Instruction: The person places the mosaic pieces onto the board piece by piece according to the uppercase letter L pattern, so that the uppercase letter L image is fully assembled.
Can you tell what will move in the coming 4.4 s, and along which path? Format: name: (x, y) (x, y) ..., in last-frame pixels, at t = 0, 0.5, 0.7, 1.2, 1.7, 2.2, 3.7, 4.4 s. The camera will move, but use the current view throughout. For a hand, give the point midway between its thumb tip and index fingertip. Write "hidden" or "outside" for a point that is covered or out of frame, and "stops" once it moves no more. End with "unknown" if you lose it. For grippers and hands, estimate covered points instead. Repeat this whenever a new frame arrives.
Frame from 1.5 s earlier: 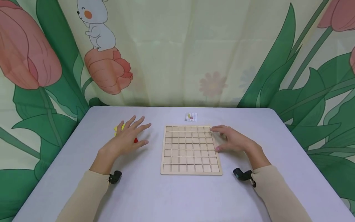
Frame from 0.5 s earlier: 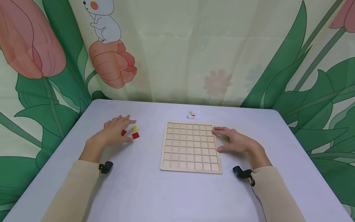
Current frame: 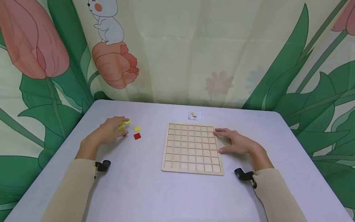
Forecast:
yellow square mosaic tile: (120, 123) (120, 123) (120, 123) (120, 123) (122, 121) (122, 120) (127, 114) (140, 113)
left hand: (129, 126) (127, 122) (126, 121) (124, 120) (122, 121) (121, 121) (129, 115) (143, 115)

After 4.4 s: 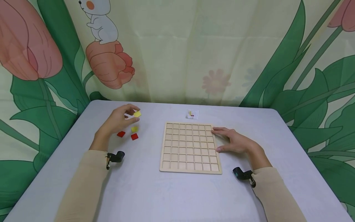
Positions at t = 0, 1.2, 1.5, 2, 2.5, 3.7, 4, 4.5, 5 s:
yellow square mosaic tile: (137, 114) (158, 118) (164, 120) (171, 122) (179, 125) (183, 130) stops
left hand: (140, 115) (162, 119) (167, 121) (174, 124) (180, 127) (185, 131) (185, 131) (182, 129) (176, 125)

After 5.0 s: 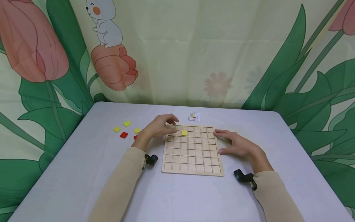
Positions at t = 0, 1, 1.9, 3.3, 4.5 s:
left hand: (178, 127) (157, 121) (138, 122) (121, 127) (121, 130)

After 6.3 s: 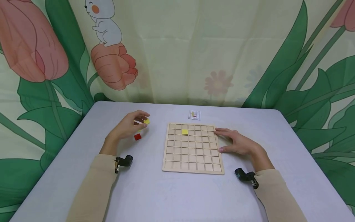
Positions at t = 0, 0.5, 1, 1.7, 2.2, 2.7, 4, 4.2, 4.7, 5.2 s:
yellow square mosaic tile: (146, 121) (157, 122) (165, 124) (177, 128) (182, 134) (184, 137) stops
left hand: (149, 121) (159, 120) (168, 123) (180, 127) (185, 134) (188, 136) (179, 125) (173, 123) (161, 119) (152, 116)

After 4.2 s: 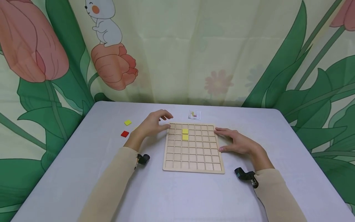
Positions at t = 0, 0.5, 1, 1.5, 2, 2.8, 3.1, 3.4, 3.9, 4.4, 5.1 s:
yellow square mosaic tile: (128, 122) (128, 122) (128, 122) (128, 122) (128, 122) (128, 122) (127, 123) (128, 121) (134, 119) (144, 117) (161, 119)
left hand: (173, 122) (161, 118) (152, 116) (140, 116) (133, 119) (131, 123) (129, 124) (130, 122) (136, 120) (146, 117) (164, 118)

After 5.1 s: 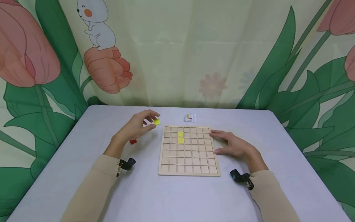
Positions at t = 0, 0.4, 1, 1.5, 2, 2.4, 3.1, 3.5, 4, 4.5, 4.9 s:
yellow square mosaic tile: (156, 122) (168, 125) (177, 135) (181, 141) (181, 145) stops
left hand: (159, 122) (170, 125) (179, 133) (183, 139) (184, 144) (184, 145) (180, 137) (172, 134) (163, 132) (150, 129) (142, 127)

